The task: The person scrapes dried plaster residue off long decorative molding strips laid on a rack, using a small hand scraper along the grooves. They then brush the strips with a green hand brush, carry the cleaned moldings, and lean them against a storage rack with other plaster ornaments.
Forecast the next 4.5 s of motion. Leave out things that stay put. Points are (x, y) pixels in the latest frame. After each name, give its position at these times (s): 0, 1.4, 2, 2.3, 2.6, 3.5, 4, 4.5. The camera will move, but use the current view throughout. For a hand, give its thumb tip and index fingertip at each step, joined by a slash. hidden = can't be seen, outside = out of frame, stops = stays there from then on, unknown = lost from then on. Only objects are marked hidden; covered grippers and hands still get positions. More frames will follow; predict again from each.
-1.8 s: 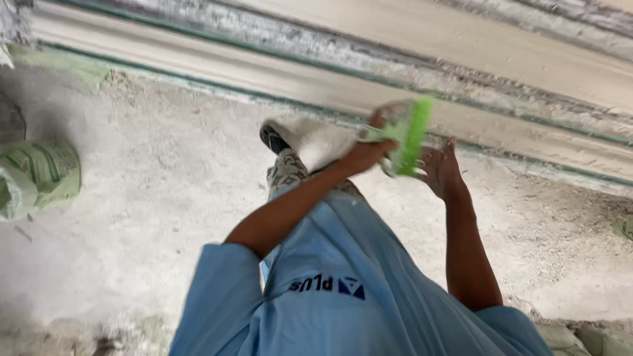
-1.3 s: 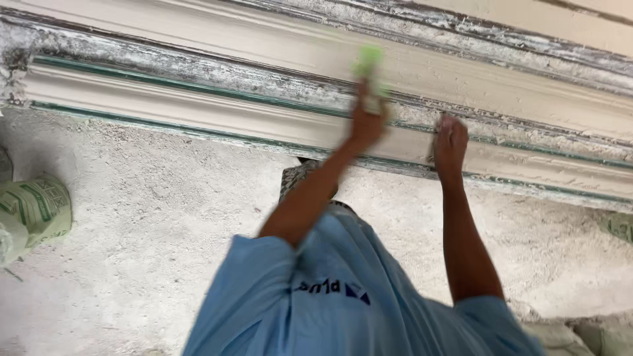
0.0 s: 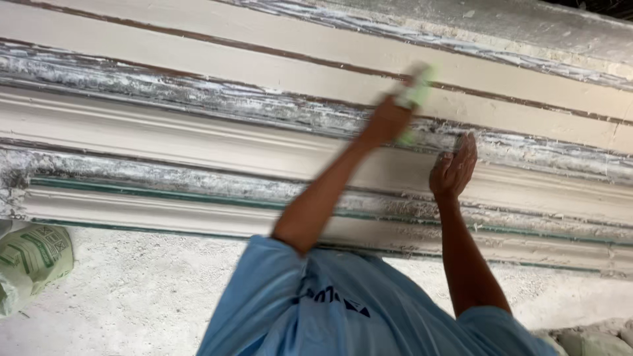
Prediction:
green hand brush: (414, 97) (353, 69) (351, 123) (516, 131) (405, 162) (449, 186) (484, 217) (521, 249)
left hand: (404, 95)/(396, 83) (384, 50)/(370, 49) (369, 115)/(359, 96) (489, 135)/(489, 114) (408, 158)/(393, 139) (428, 193)/(415, 165) (459, 209)/(449, 183) (499, 238)/(490, 214)
right hand: (453, 150)/(463, 130) (573, 97)/(583, 75) (560, 171)/(564, 157) (552, 149)/(545, 141) (529, 189)/(536, 175) (551, 233)/(557, 222) (547, 239)/(553, 228) (566, 251)/(537, 243)

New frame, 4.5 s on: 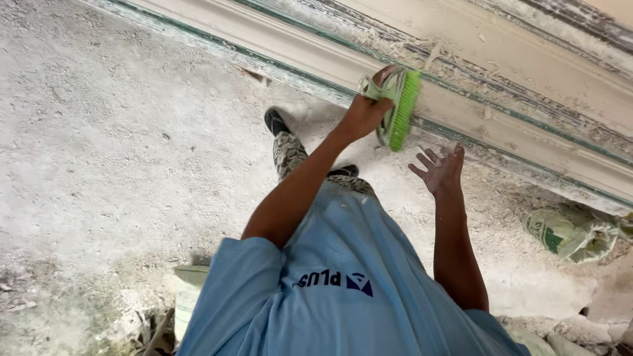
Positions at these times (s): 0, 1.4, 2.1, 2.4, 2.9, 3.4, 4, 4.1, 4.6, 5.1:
green hand brush: (398, 107) (272, 4) (339, 32) (429, 40) (497, 85) (504, 74) (504, 75) (470, 6) outside outside
left hand: (373, 86)/(366, 51) (317, 23)/outside (348, 42)/(320, 3) (402, 61)/(396, 13) (476, 86)/(476, 47) (498, 49)/(498, 7) (485, 68)/(486, 29) (447, 25)/outside (513, 0)/outside outside
right hand: (463, 145)/(443, 148) (501, 171)/(495, 169) (511, 109)/(518, 97) (529, 99)/(541, 93) (539, 83)/(550, 77) (543, 56)/(553, 43) (555, 57)/(569, 39) (557, 58)/(571, 41) (570, 58)/(589, 44) (583, 53)/(597, 41)

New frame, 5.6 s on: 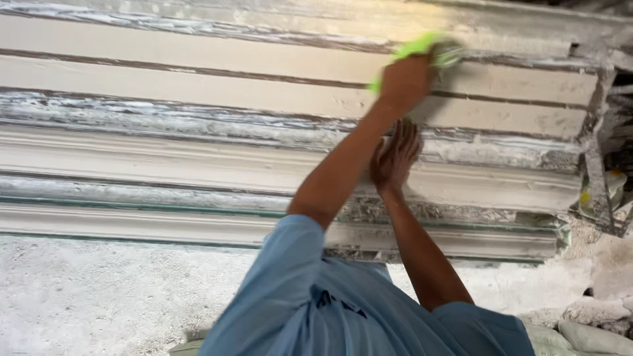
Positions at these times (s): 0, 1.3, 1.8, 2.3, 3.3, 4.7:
green hand brush: (423, 54) (415, 105) (258, 155) (218, 171) (422, 230) (417, 250)
left hand: (415, 50)/(412, 45) (404, 111)/(395, 89) (272, 138)/(245, 124) (227, 179)/(212, 157) (403, 216)/(390, 183) (409, 256)/(401, 247)
right hand: (388, 136)/(407, 115) (499, 142)/(510, 118) (511, 177)/(508, 171) (482, 192)/(484, 188) (463, 236)/(471, 228) (570, 242)/(547, 227)

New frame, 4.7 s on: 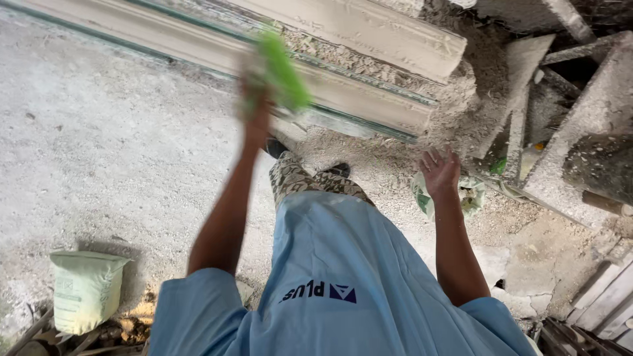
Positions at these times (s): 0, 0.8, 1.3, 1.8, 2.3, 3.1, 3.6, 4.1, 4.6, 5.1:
green hand brush: (277, 73) (305, 60) (228, 6) outside outside outside outside outside outside (464, 65)
left hand: (267, 76)/(259, 63) (301, 30)/(297, 30) (257, 0)/outside outside outside outside outside outside outside (455, 55)/(445, 19)
right hand: (456, 141)/(445, 136) (457, 102)/(445, 105) (470, 87)/(460, 88) (475, 89)/(484, 89) (491, 65)/(499, 61) (482, 26)/(484, 24) (480, 23)/(488, 21) (479, 26)/(483, 28) (497, 7)/(485, 11) (502, 69)/(477, 76)

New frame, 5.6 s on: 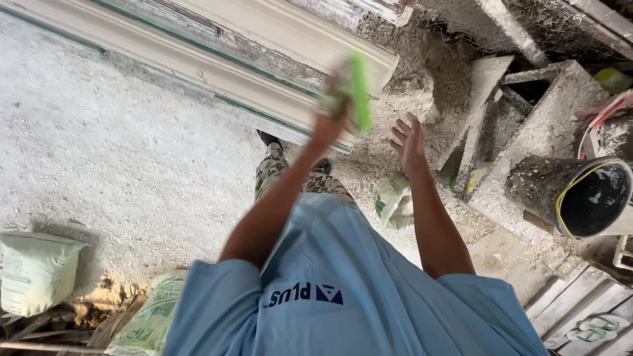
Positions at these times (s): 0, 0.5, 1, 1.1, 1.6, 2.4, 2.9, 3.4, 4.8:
green hand brush: (352, 91) (315, 112) (351, 150) (338, 82) (439, 65) (101, 121) outside outside hidden
left hand: (345, 93)/(338, 67) (301, 116)/(289, 89) (348, 144)/(348, 108) (338, 86)/(324, 47) (447, 62)/(454, 24) (113, 135)/(113, 129) outside outside unknown
right hand: (415, 105)/(404, 105) (404, 120)/(400, 120) (400, 128)/(393, 125) (406, 127)/(403, 123) (426, 144)/(422, 138) (158, 75)/(147, 91) outside outside unknown

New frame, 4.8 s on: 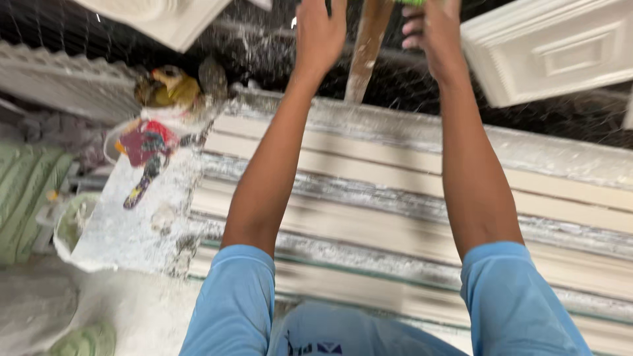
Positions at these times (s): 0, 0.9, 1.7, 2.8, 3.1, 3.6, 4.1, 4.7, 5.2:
narrow plaster molding strip: (425, 300) (363, 293) (375, 301) (458, 326) (453, 316) (442, 304) (388, 294) stops
wide plaster molding strip: (425, 240) (425, 240) (425, 240) (425, 240) (425, 240) (425, 240) (425, 240) (378, 236) (398, 236)
right hand: outside (389, 298)/(390, 297) (403, 294)/(402, 313) (610, 352)/outside (593, 329)/(602, 333) (564, 303)/(589, 306) (437, 249)/(431, 256) (442, 247)/(438, 255) (440, 240)/(440, 249)

